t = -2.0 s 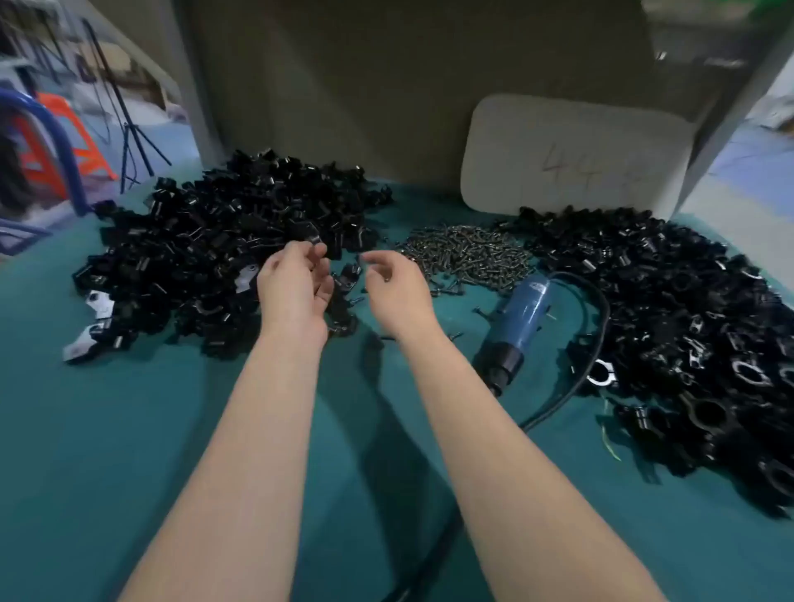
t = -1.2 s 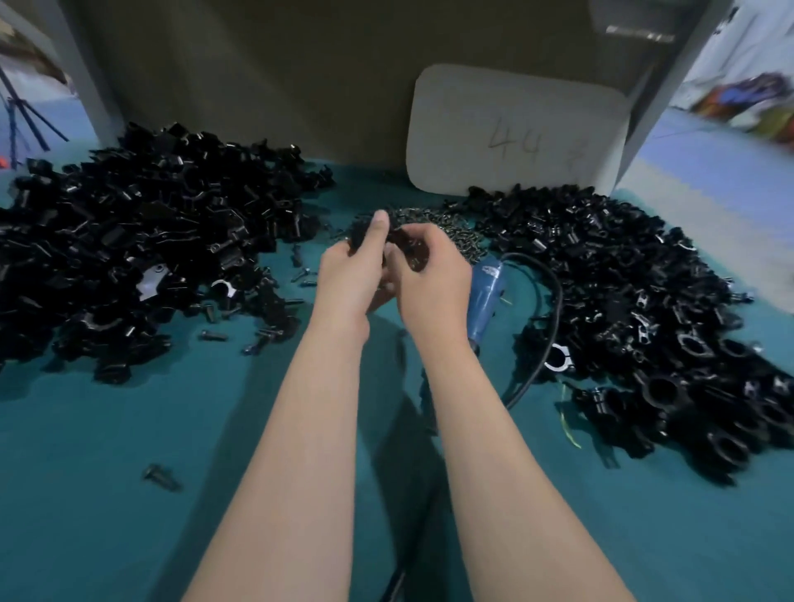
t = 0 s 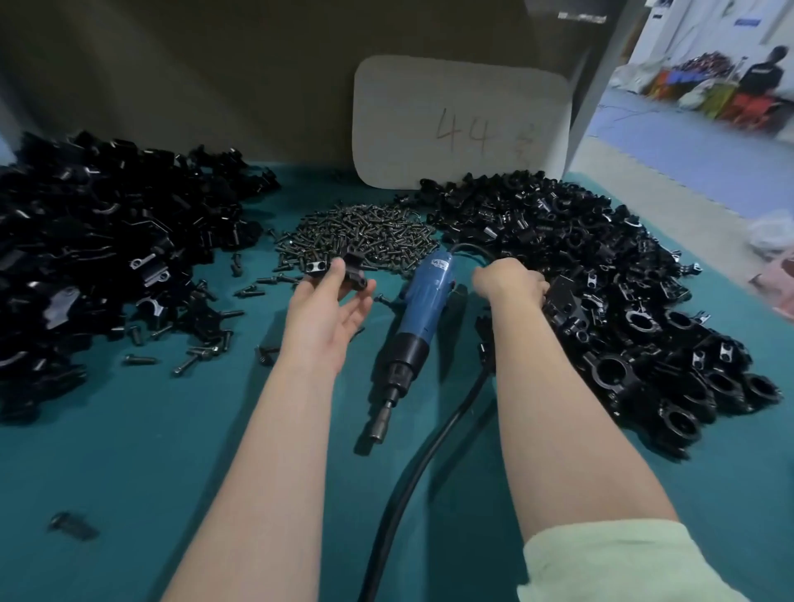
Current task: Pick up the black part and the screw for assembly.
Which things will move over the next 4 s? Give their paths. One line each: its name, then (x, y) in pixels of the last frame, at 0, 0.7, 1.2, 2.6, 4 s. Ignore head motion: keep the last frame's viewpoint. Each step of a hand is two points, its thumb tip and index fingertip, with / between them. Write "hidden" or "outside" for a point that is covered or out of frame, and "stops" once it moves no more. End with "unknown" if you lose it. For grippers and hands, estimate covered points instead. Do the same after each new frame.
black clamp body: (341, 269) (323, 279) (323, 264) (337, 254) (298, 267)
black clamp cap: hidden (422, 242) (352, 255) (350, 248) (309, 271)
left hand: (342, 261)/(343, 268) (321, 273)/(326, 266) (328, 263)/(324, 251) (352, 255)/(337, 235) (308, 261)/(311, 262)
right hand: (489, 277)/(503, 279) (402, 233)/(399, 228) (359, 264)/(354, 239) (361, 240)/(357, 242) (354, 329)/(350, 318)

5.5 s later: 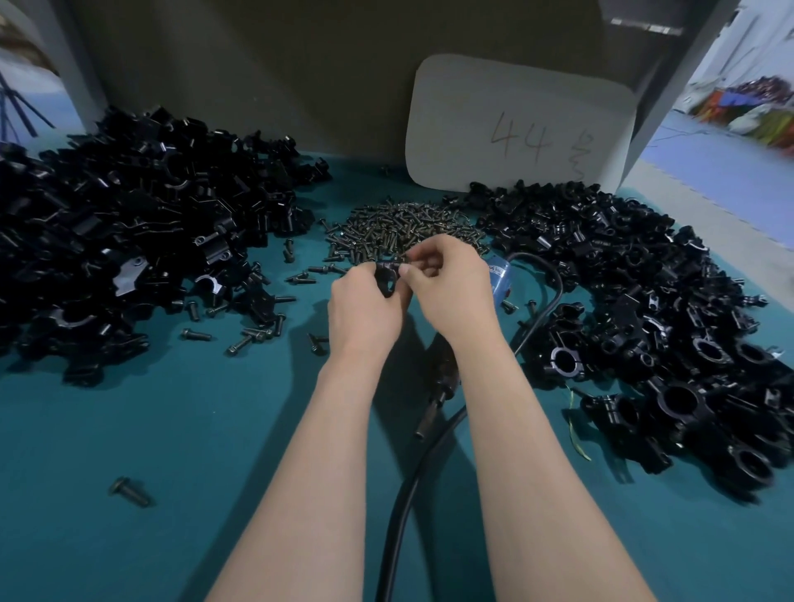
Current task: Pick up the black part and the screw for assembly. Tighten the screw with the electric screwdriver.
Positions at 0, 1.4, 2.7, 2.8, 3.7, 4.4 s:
black clamp body: (386, 277) (344, 259) (356, 261) (360, 261) (351, 259) (366, 261)
black clamp cap: (390, 272) (352, 264) (367, 263) (372, 266) (357, 257) (373, 258)
metal screw: (398, 262) (334, 241) (345, 242) (354, 242) (357, 244) (377, 248)
left hand: (405, 267)/(393, 289) (351, 247)/(356, 254) (360, 246)/(364, 249) (370, 250)/(371, 251) (371, 242)/(373, 247) (385, 246)/(382, 251)
right hand: (407, 261)/(405, 258) (387, 280)/(390, 271) (408, 245)/(392, 221) (402, 255)/(399, 233) (382, 256)/(385, 263) (400, 263)/(393, 267)

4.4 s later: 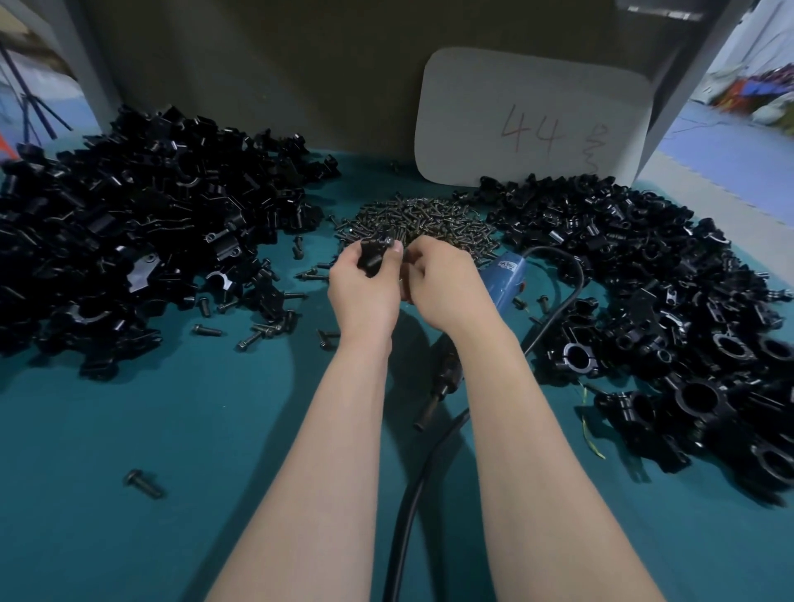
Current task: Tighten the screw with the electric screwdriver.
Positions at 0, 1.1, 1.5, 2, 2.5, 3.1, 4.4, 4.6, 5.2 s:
blue electric screwdriver: (488, 310) (509, 239) (532, 250) (533, 253) (534, 246) (524, 241) stops
black clamp body: (375, 257) (344, 266) (355, 271) (354, 272) (354, 272) (346, 273) stops
black clamp cap: (382, 253) (354, 264) (367, 269) (366, 271) (365, 270) (356, 273) stops
left hand: (393, 241)/(391, 247) (360, 250)/(355, 260) (373, 265)/(363, 279) (374, 271)/(366, 283) (372, 270)/(357, 280) (364, 275)/(358, 289) stops
right hand: (409, 258)/(402, 262) (527, 207)/(531, 208) (579, 200)/(562, 224) (565, 207)/(561, 226) (561, 209)/(561, 232) (557, 194)/(558, 224) (563, 204)/(552, 217) (563, 208)/(555, 224) (548, 197)/(546, 215)

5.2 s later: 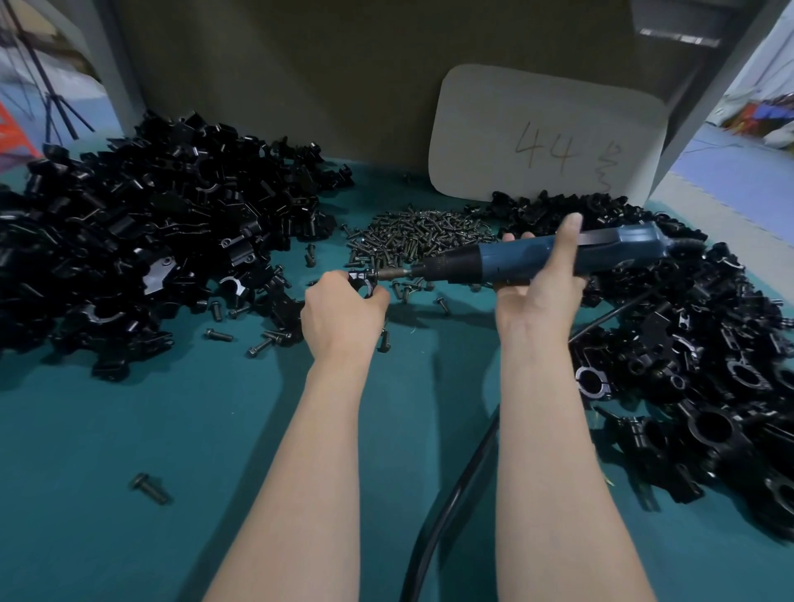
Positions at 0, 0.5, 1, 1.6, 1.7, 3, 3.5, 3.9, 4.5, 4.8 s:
blue electric screwdriver: (533, 257) (532, 243) (530, 235) (534, 232) (537, 227) hidden hidden hidden (542, 212) (529, 211)
black clamp body: (359, 283) (353, 283) (354, 284) (359, 284) (358, 287) (352, 271) (348, 257) (351, 251) (328, 261) (320, 265)
black clamp cap: (368, 283) (363, 282) (362, 284) (367, 286) (367, 288) (359, 268) (361, 263) (362, 257) hidden hidden
left hand: (374, 285)/(363, 297) (373, 280)/(355, 294) (372, 280)/(362, 296) (377, 287)/(366, 300) (378, 292)/(364, 302) (369, 273)/(357, 287) (363, 243)/(349, 244) (360, 230)/(356, 235) (343, 236)/(339, 243) (335, 240)/(333, 254)
right hand: (564, 217)/(560, 234) (549, 212)/(561, 220) (546, 206)/(563, 211) (545, 203)/(557, 202) (545, 197)/(552, 194) unknown

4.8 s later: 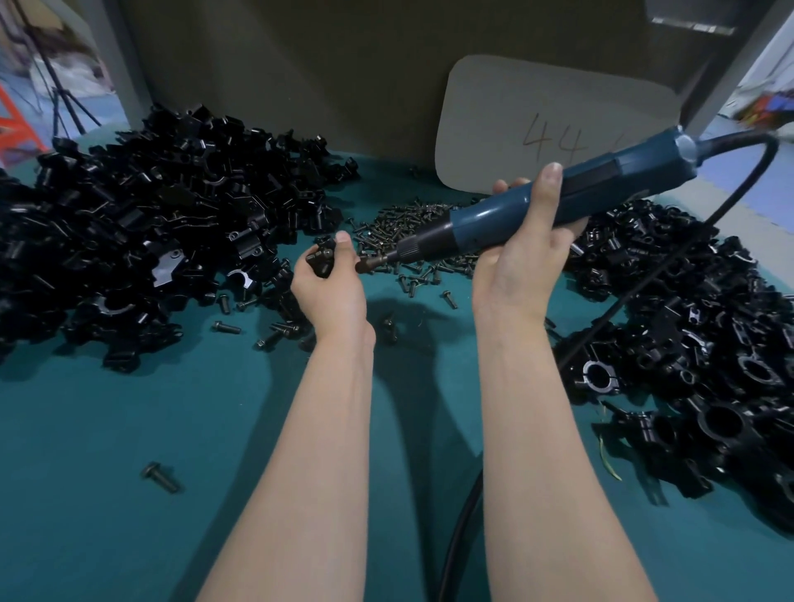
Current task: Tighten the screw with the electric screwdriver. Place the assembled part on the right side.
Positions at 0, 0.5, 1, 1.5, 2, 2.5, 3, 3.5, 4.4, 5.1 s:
blue electric screwdriver: (538, 204) (537, 197) (539, 184) (539, 178) (542, 206) (584, 178) (500, 311) (486, 314) stops
black clamp body: (328, 258) (328, 258) (329, 261) (328, 260) (338, 259) (361, 261) (387, 245) (545, 257) (628, 253) hidden
left hand: (342, 233)/(341, 247) (339, 233)/(334, 241) (340, 235)/(340, 249) (340, 235)/(338, 248) (352, 237)/(349, 258) (379, 238)/(365, 262) (410, 238)/(386, 210) (567, 242)/(556, 235) (598, 247)/(621, 231) (568, 225)/(575, 218)
right hand: (540, 175)/(557, 176) (539, 167)/(565, 171) (524, 161)/(566, 162) (517, 154)/(561, 152) (554, 171)/(548, 164) (615, 122)/(586, 122) (481, 277)/(553, 247) (595, 246)/(556, 265) (660, 267)/(643, 247) (587, 256)/(600, 274)

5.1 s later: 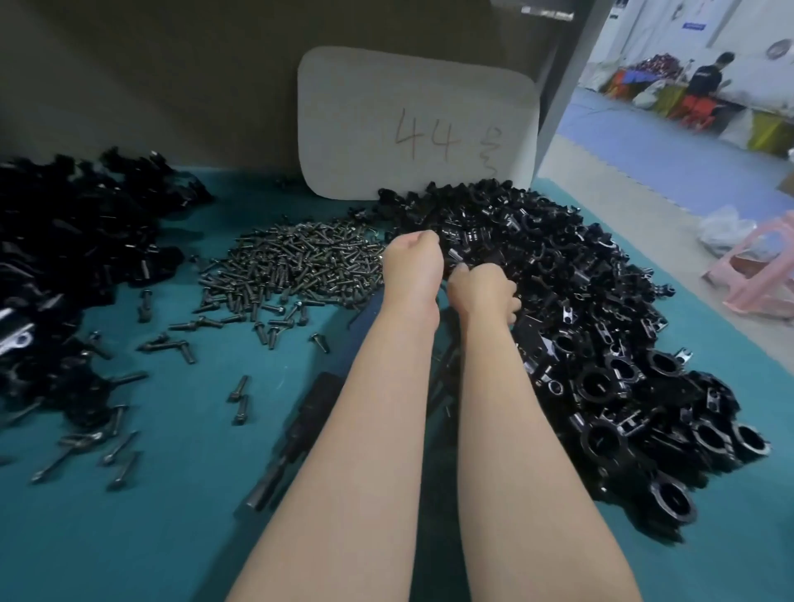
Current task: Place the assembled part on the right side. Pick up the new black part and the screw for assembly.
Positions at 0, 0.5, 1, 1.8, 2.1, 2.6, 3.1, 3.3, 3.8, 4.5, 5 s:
black clamp body: hidden hidden hidden (91, 357) (124, 286) (266, 286) (264, 286) (274, 276) (175, 286) (228, 278) (235, 275)
black clamp cap: hidden hidden hidden hidden hidden hidden hidden hidden (262, 275) (254, 267) (252, 259)
left hand: (432, 242)/(437, 235) (378, 242)/(383, 238) (397, 254)/(403, 256) outside outside (234, 291)/(239, 281) (242, 288)/(235, 274) (269, 292)/(250, 249) (182, 271)/(177, 260) (222, 289)/(217, 253) (258, 257)/(251, 257)
right hand: (465, 266)/(482, 279) (463, 263)/(499, 272) (485, 273)/(473, 288) (62, 372)/(94, 360) (69, 271)/(80, 291) (283, 249)/(294, 314) (280, 249)/(268, 291) (293, 250)/(270, 282) (268, 277)/(263, 255) (260, 265)/(251, 270) (266, 260)/(246, 267)

